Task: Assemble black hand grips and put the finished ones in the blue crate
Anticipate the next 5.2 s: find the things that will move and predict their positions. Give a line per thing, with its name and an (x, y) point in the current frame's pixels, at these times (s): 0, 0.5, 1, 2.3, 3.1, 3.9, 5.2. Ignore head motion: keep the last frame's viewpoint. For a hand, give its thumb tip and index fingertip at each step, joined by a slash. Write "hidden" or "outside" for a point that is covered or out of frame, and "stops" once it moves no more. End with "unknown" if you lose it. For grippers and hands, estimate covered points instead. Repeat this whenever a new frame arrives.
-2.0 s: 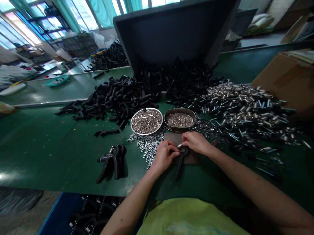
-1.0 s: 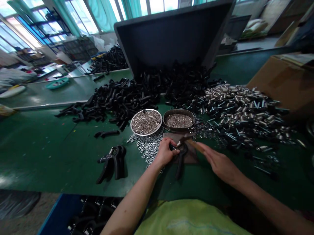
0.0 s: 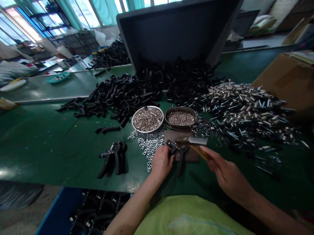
wooden-handled hammer: (199, 151) hidden hidden (244, 170) stops
assembled black hand grip: (178, 155) (143, 144) (114, 151) (104, 157) stops
black plastic grip handle: hidden hidden hidden (147, 100) (146, 139) (165, 156) (182, 163)
small silver spring: hidden hidden hidden hidden (184, 149) (188, 156) (185, 150)
left hand: (171, 156)/(171, 154) (139, 147)/(137, 146) (117, 138)/(114, 137) (157, 100)/(153, 100) (143, 143)/(147, 138) (183, 157)/(177, 153) (195, 162)/(188, 160)

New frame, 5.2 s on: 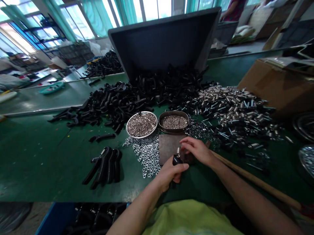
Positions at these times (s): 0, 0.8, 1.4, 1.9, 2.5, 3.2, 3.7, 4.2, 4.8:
black plastic grip handle: (175, 166) (175, 165) (170, 163) (167, 162) (167, 161) (165, 158) (164, 151) (172, 153) (172, 154)
small silver spring: (178, 152) (176, 150) (174, 148) (162, 146) (162, 144) (162, 143) (165, 138) hidden hidden
screw with black knob: hidden hidden hidden (183, 148) (173, 153) (170, 152) (169, 147) hidden hidden
left hand: (188, 164)/(182, 163) (175, 148)/(180, 157) (169, 146)/(176, 156) (163, 148)/(165, 152) (165, 149)/(165, 153) (165, 148)/(166, 151) (169, 149)/(160, 146) (177, 163)/(169, 151) (176, 161)/(169, 150)
right hand: (183, 145)/(181, 144) (177, 152)/(176, 152) (214, 127)/(213, 125) (189, 149)/(184, 144) (171, 153)/(171, 153) (174, 152)/(169, 151) (172, 145)/(171, 149) (149, 129)/(147, 131) (149, 125)/(147, 126)

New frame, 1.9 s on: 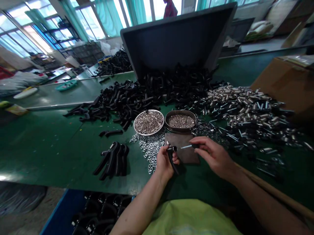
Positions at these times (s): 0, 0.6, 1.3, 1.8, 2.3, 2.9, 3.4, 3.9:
black plastic grip handle: (172, 161) (172, 159) (171, 157) (170, 149) (178, 152) stops
small silver spring: (168, 144) (168, 143) (168, 141) (172, 137) hidden hidden (182, 145) hidden
screw with black knob: (190, 147) (179, 152) (176, 150) (176, 146) hidden hidden (179, 153) (180, 153)
left hand: (170, 146)/(172, 150) (172, 147)/(172, 151) (172, 146)/(172, 149) (176, 148)/(167, 144) (183, 162)/(175, 149) stops
right hand: (197, 149)/(192, 143) (178, 151)/(178, 151) (181, 151)/(176, 149) (179, 144)/(178, 147) (156, 127)/(154, 129) (156, 124)/(154, 124) (185, 142)/(179, 142) (178, 144)/(178, 146)

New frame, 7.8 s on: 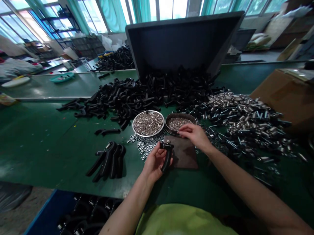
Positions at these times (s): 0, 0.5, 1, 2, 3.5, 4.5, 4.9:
wooden-handled hammer: hidden (245, 181) (245, 181) hidden (219, 165) (235, 181) (235, 181)
black plastic grip handle: (167, 157) (171, 158) (173, 157) (176, 158) (176, 158) (192, 170) (184, 168)
black hooked grip handle: (108, 131) (108, 131) (108, 131) (108, 131) (108, 131) (105, 132) (146, 151)
small silver spring: (168, 141) (172, 141) (175, 140) hidden (184, 150) (182, 147) (181, 145)
screw with black knob: (164, 146) (168, 147) (170, 146) hidden (179, 158) (180, 155) (180, 153)
left hand: (160, 142)/(169, 148) (164, 144)/(171, 147) (166, 142)/(174, 146) (184, 166)/(182, 149) (181, 167)/(176, 153) (112, 126)/(109, 125) (154, 148)/(153, 139)
right hand: (178, 133)/(178, 131) (176, 148)/(178, 149) (180, 145)/(181, 148) (183, 152)/(180, 152) (219, 167)/(215, 158) (187, 155)/(186, 156) (185, 150)/(180, 151)

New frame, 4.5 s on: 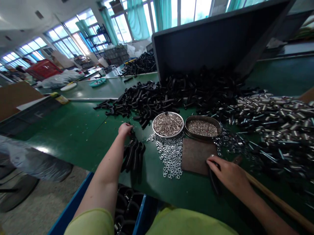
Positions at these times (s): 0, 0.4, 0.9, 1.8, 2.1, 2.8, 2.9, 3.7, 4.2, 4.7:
wooden-handled hammer: (262, 189) (262, 189) (262, 189) (262, 189) (262, 189) (262, 189) (262, 189) (262, 189) (262, 189) (259, 182)
black plastic grip handle: (214, 179) (207, 175) (210, 188) (207, 183) (207, 186) (199, 168) stops
black hooked grip handle: (130, 129) (169, 151) (193, 162) (190, 165) (193, 167) (185, 161) (185, 161) (185, 161) (187, 158) (188, 157)
small silver spring: (204, 153) (204, 151) (205, 157) (202, 157) (203, 162) hidden hidden (194, 150) stops
screw with black knob: (201, 160) (202, 158) (207, 171) hidden hidden (201, 158) (201, 158) (201, 158) (202, 158) (203, 159)
left hand: (135, 125)/(133, 123) (176, 149)/(174, 140) (213, 179)/(200, 160) (208, 181)/(192, 150) (206, 183)/(198, 153) (169, 131)/(169, 131) (169, 130)/(170, 131) (186, 156)/(184, 156) (190, 152)/(190, 155) (195, 156)/(193, 156)
right hand: (209, 162)/(208, 162) (209, 156)/(203, 156) (206, 163)/(202, 166) (199, 161)/(202, 168) (199, 164)/(200, 164) (176, 131)/(177, 132) (175, 130)/(175, 132) (195, 142)/(194, 144) (195, 147)/(193, 148) (253, 183)/(256, 183)

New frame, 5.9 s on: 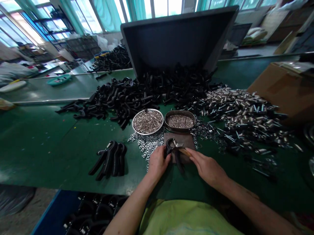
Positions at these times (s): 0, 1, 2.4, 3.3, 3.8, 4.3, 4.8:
wooden-handled hammer: (190, 155) (204, 151) hidden (219, 158) (220, 156) (197, 138) (191, 142)
black plastic grip handle: (179, 161) (169, 148) (167, 154) (169, 157) stops
black hooked grip handle: (167, 151) (179, 155) (179, 159) (181, 155) stops
left hand: (168, 155)/(169, 146) (178, 159)/(176, 149) (173, 129)/(172, 129) (177, 149)/(175, 148) stops
right hand: (193, 158)/(185, 150) (179, 122)/(178, 122) (180, 140)/(179, 140) (215, 157)/(216, 152) (219, 160)/(218, 152) (199, 147)/(192, 135) (195, 147)/(189, 138)

